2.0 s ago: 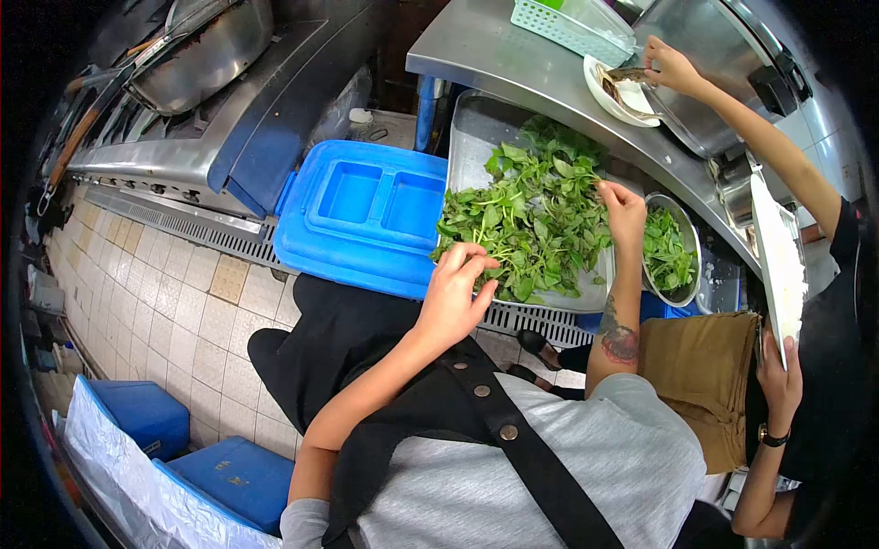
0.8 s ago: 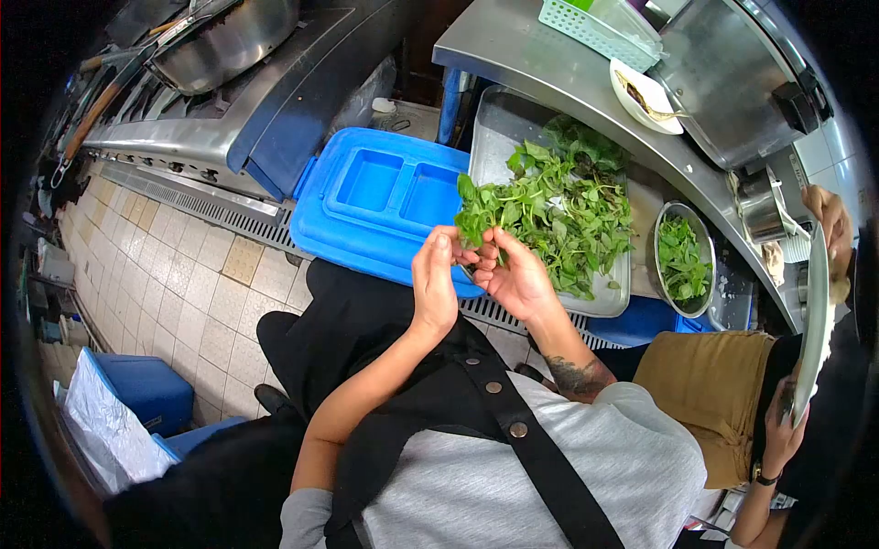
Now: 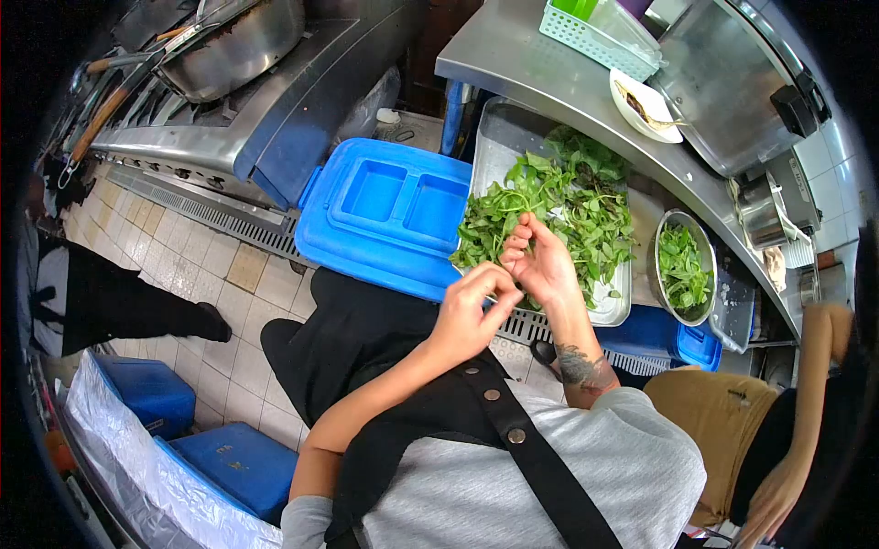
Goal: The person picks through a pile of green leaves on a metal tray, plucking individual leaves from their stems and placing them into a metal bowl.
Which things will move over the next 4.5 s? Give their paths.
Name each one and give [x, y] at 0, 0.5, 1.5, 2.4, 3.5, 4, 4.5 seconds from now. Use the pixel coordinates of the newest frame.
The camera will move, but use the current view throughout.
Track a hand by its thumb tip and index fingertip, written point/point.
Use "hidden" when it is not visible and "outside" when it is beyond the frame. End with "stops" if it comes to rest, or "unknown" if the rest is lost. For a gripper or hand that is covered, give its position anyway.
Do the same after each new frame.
leafy green sprig: [503, 220] [548, 203] [518, 252] [578, 216] [507, 237] stops
left hand: [512, 292]/[505, 292] [512, 273]/[510, 268] [517, 256]/[508, 249] [511, 271]/[500, 259] [492, 253]/[494, 269] [493, 254]/[497, 253] [482, 249]/[489, 256]
right hand: [530, 214]/[525, 219] [576, 207]/[577, 226] [521, 234]/[526, 255] [587, 214]/[592, 236] [498, 259]/[502, 230] [510, 242]/[513, 224] [502, 243]/[516, 217]

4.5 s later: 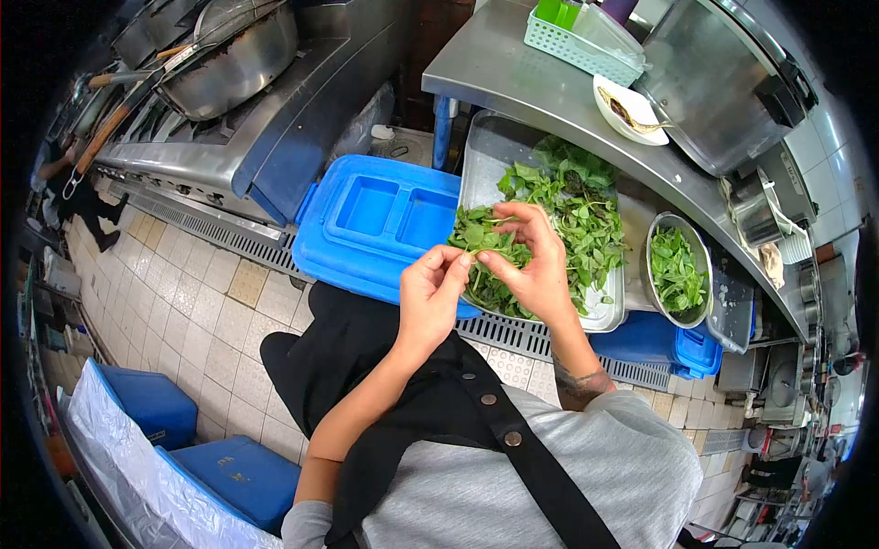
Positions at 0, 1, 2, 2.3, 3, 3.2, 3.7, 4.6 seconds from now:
leafy green sprig: [486, 243] [483, 248] [466, 258] [480, 251] [473, 267] [474, 268] [474, 272] hidden
left hand: [465, 258]/[472, 265] [473, 263]/[477, 274] [456, 259]/[456, 252] [468, 266]/[470, 249] [453, 271]/[459, 256] [451, 272]/[461, 255] [456, 272]/[469, 254] [517, 297]/[524, 286]
right hand: [484, 251]/[497, 225] [495, 249]/[492, 250] [462, 265]/[460, 263] [471, 264]/[464, 265] [480, 252]/[469, 262] [470, 262]/[467, 274] [473, 268]/[467, 272] [714, 246]/[717, 245]

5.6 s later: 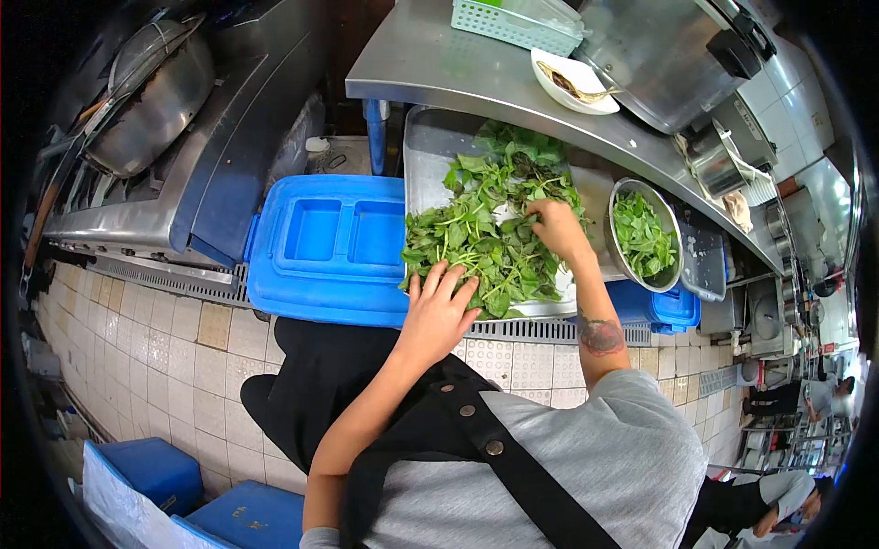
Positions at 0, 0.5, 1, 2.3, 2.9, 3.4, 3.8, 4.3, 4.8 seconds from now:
large-leafed green sprig: hidden [481, 172] [521, 172] [503, 199] [462, 222] [427, 214] [450, 216] [456, 227] [458, 230]
left hand: [475, 312]/[473, 281] [483, 321]/[482, 287] [484, 301]/[481, 278] [472, 299]/[471, 278] [473, 241]/[469, 238] [445, 248]/[457, 247] [444, 253]/[458, 255] [433, 259]/[446, 266] [435, 254]/[448, 267]
right hand: [538, 225]/[528, 214] [495, 191]/[492, 163] [541, 173]/[534, 175] [517, 206]/[520, 197] [478, 241]/[477, 234] [495, 231]/[490, 223] [512, 224]/[495, 214] [516, 216]/[493, 215] [490, 249]/[476, 215]

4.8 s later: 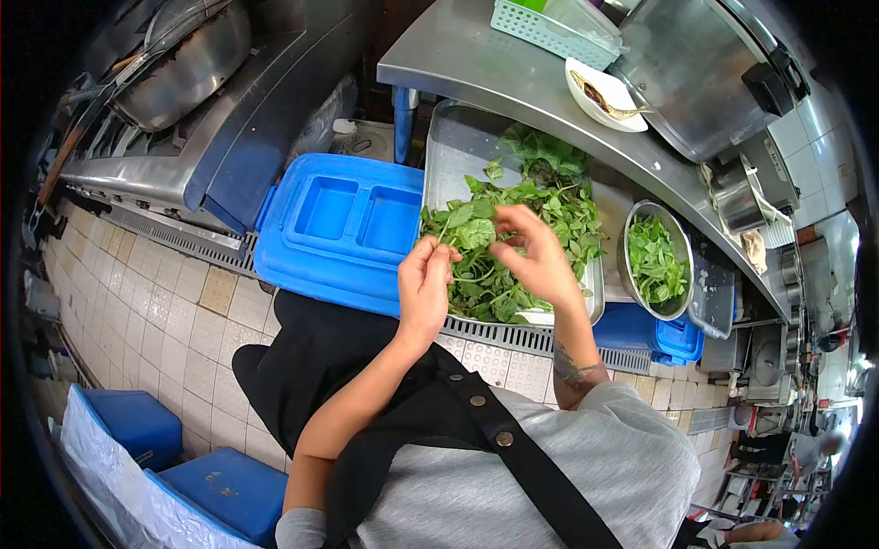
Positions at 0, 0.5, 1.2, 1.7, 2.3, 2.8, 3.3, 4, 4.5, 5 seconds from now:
large-leafed green sprig: [468, 225] [472, 224] [456, 226] [457, 234] [463, 237] [466, 239] [464, 248] [461, 238] [465, 230] [470, 222]
left hand: [442, 246]/[453, 261] [460, 253]/[456, 271] [440, 246]/[448, 265] [445, 248]/[447, 267] [446, 254]/[445, 276] [447, 255]/[454, 277] [456, 259]/[458, 280] [430, 240]/[444, 265] unknown
right hand: [498, 249]/[489, 213] [465, 243]/[464, 241] [455, 256]/[458, 233] [461, 250]/[461, 240] [503, 233]/[501, 232] [496, 222]/[486, 217] [473, 256]/[468, 248] [511, 260]/[512, 243] [483, 245]/[478, 207] [516, 211]/[505, 191]

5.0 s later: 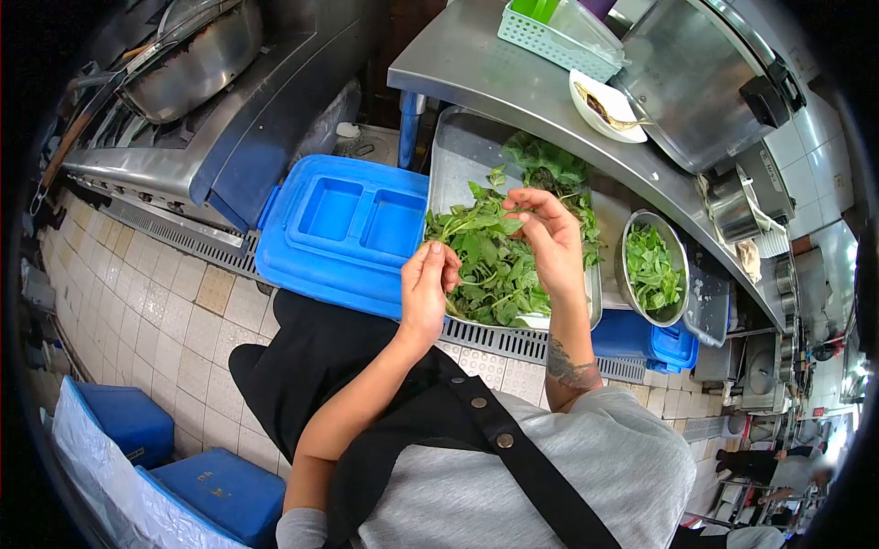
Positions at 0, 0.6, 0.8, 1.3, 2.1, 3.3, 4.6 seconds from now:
large-leafed green sprig: [477, 225] [473, 232] [474, 236] [477, 244] hidden hidden hidden
left hand: [435, 242]/[453, 267] [442, 242]/[459, 273] [451, 246]/[465, 280] [476, 261]/[486, 294] [442, 273]/[429, 230] [275, 305]/[276, 306] [309, 192]/[311, 184]
right hand: [521, 215]/[511, 196] [503, 223]/[497, 215] [491, 229]/[490, 199] [504, 253]/[490, 206] [605, 231]/[611, 212] [596, 188]/[593, 176] [591, 179]/[595, 166]

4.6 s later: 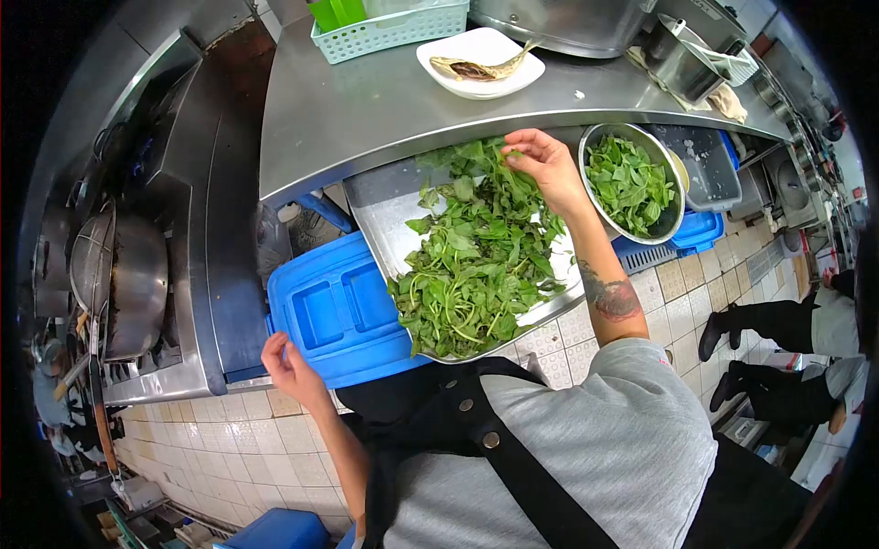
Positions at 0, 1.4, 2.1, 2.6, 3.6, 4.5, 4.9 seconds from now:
small green sprig: [497, 165] [446, 292] hidden hidden hidden hidden hidden
green sprig with curved stem: hidden hidden hidden [508, 236] [471, 262] [495, 299] hidden
left hand: [287, 344]/[284, 338] [430, 298]/[428, 297] [466, 301]/[457, 277] [456, 296]/[452, 282] [440, 265]/[450, 261] [496, 302]/[492, 301] [470, 303]/[466, 268]
right hand: [509, 158]/[505, 140] [453, 297]/[448, 288] [601, 172]/[606, 143] [509, 234]/[520, 230] [487, 250]/[481, 246] [510, 276]/[508, 270] [594, 163]/[590, 144]

